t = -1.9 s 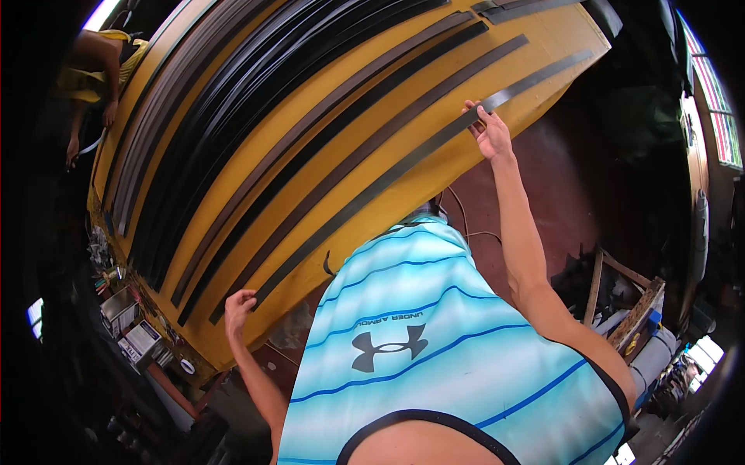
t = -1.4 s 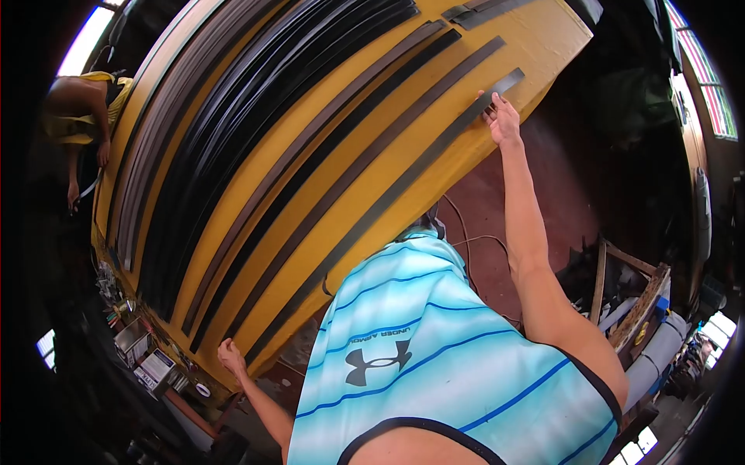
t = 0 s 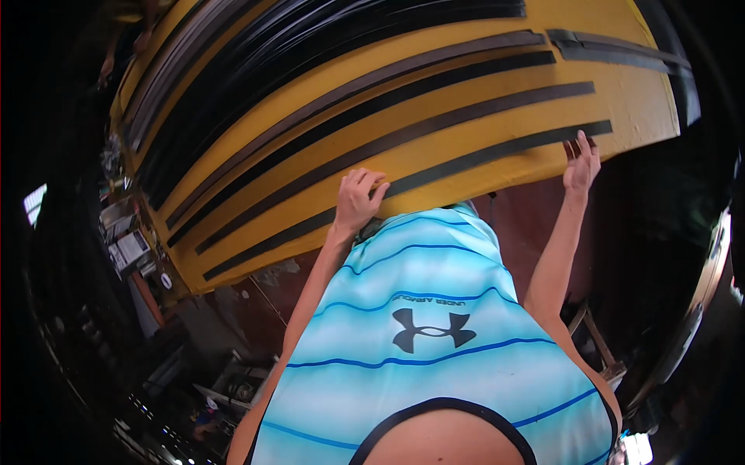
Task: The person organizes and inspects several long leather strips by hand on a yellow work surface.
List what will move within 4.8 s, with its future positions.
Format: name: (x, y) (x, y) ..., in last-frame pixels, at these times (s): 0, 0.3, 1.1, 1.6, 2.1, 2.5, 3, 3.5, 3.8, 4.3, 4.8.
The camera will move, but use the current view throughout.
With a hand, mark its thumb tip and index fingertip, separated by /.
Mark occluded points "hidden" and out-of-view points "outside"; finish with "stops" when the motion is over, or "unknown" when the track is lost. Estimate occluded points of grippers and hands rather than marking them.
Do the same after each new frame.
black leather strip: (410, 183) (365, 198) (377, 178) (307, 221) (249, 260) (237, 274) (285, 241) (283, 256) (364, 234) (479, 204) (541, 189)
left hand: (386, 186)/(382, 178) (402, 163)/(399, 157) (219, 273)/(217, 272) (214, 269)/(212, 273) (184, 289)/(182, 286) (183, 287)/(176, 280) (200, 262)/(202, 225) (301, 244)/(301, 231) (366, 226)/(362, 213) unknown
right hand: (580, 133)/(584, 134) (571, 121)/(576, 113) (594, 112)/(601, 120) (522, 106)/(539, 96) (266, 177)/(256, 171) (210, 281)/(196, 264) (202, 236)/(196, 224) (439, 100)/(462, 68) unknown

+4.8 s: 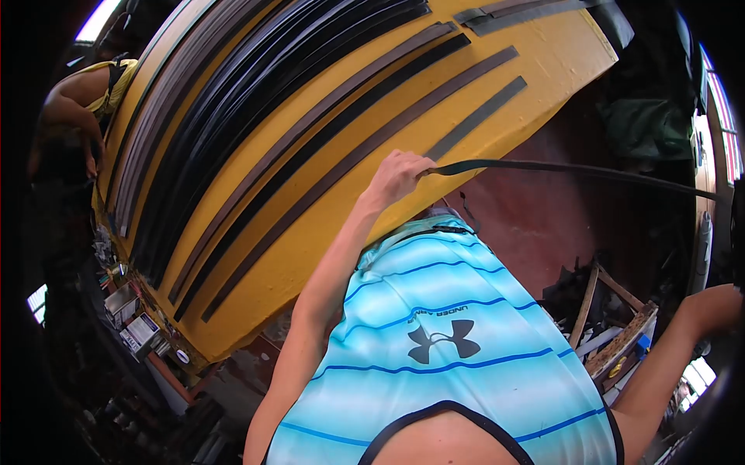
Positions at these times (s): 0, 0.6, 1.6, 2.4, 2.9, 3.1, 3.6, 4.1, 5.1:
black leather strip: (489, 164) (395, 225) (298, 273) (349, 238) (351, 239) (351, 237) (351, 230) (353, 225) (378, 202)
brown leather strip: (343, 166) (343, 166) (343, 166) (329, 191) (318, 226) (326, 224) (321, 220) (322, 219) (349, 188)
left hand: (420, 174)/(428, 168) (295, 280)/(288, 271) (220, 346)/(215, 350) (285, 236)/(273, 227) (261, 277)/(254, 270) (256, 286)/(249, 279) (285, 257)/(275, 246) (304, 241)/(299, 228) (464, 162)/(457, 132)

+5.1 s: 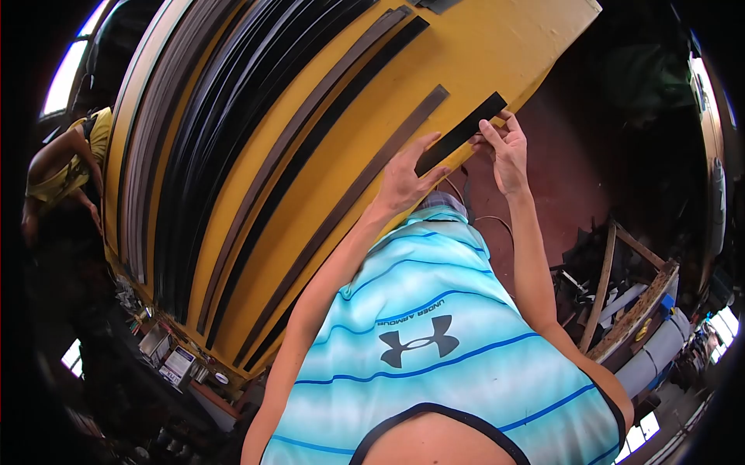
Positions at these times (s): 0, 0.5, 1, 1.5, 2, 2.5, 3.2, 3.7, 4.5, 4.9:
black leather strip: (367, 227) (369, 207) (360, 208) (368, 215) (372, 212) (372, 214) (373, 216) (375, 212) (364, 219) (365, 217)
left hand: (448, 170)/(436, 137) (420, 153)/(412, 128) (404, 151)/(399, 125) (406, 151)/(399, 125) (407, 148)/(399, 124) (406, 150)/(398, 127) (406, 153)/(397, 129) stops
right hand: (482, 121)/(484, 113) (464, 102)/(463, 91) (451, 100)/(447, 80) (450, 101)/(440, 85) (451, 102)/(441, 86) stops

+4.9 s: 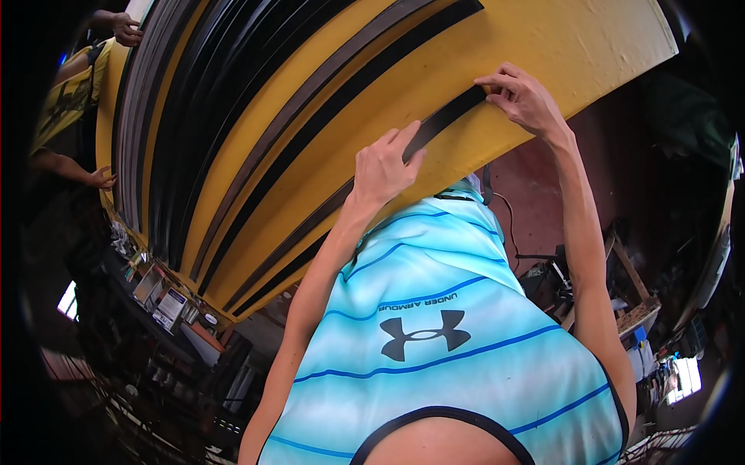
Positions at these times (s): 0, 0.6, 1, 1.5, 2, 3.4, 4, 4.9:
black leather strip: (367, 213) (364, 213) (382, 209) (385, 208) (384, 206) (378, 209) (369, 213) (367, 212)
left hand: (421, 153)/(415, 124) (424, 153)/(418, 124) (424, 150)/(420, 121) (424, 148)/(420, 121) (423, 150)/(418, 122) (420, 151)/(409, 125) (402, 152)/(395, 158) (398, 147)/(387, 162)
right hand: (493, 98)/(479, 83) (492, 97)/(479, 82) (490, 97)/(478, 80) (491, 96)/(477, 80) (491, 96)/(477, 80) (468, 125)/(481, 83) (468, 122)/(466, 91) unknown

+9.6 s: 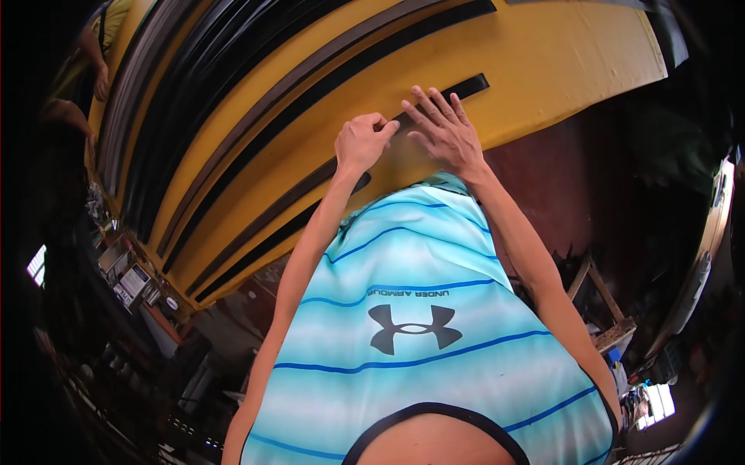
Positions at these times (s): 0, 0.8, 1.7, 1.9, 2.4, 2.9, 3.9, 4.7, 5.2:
black leather strip: (362, 181) (360, 181) (363, 179) (359, 181) (361, 180) (361, 180) (350, 185) (334, 195) (329, 190)
left hand: (395, 124)/(387, 135) (391, 125)/(384, 135) (393, 124)/(385, 135) (390, 125)/(382, 136) (392, 125)/(383, 134) (393, 124)/(384, 136) (398, 132)/(388, 141) (375, 158)/(364, 143) (371, 148)/(368, 147)
right hand: (407, 139)/(400, 106) (474, 92)/(473, 68) (477, 90)/(468, 78) (478, 90)/(469, 75) (494, 78)/(495, 68) (476, 73)/(497, 61) (434, 116)/(422, 94) (464, 101)/(455, 82) (443, 117)/(430, 100)

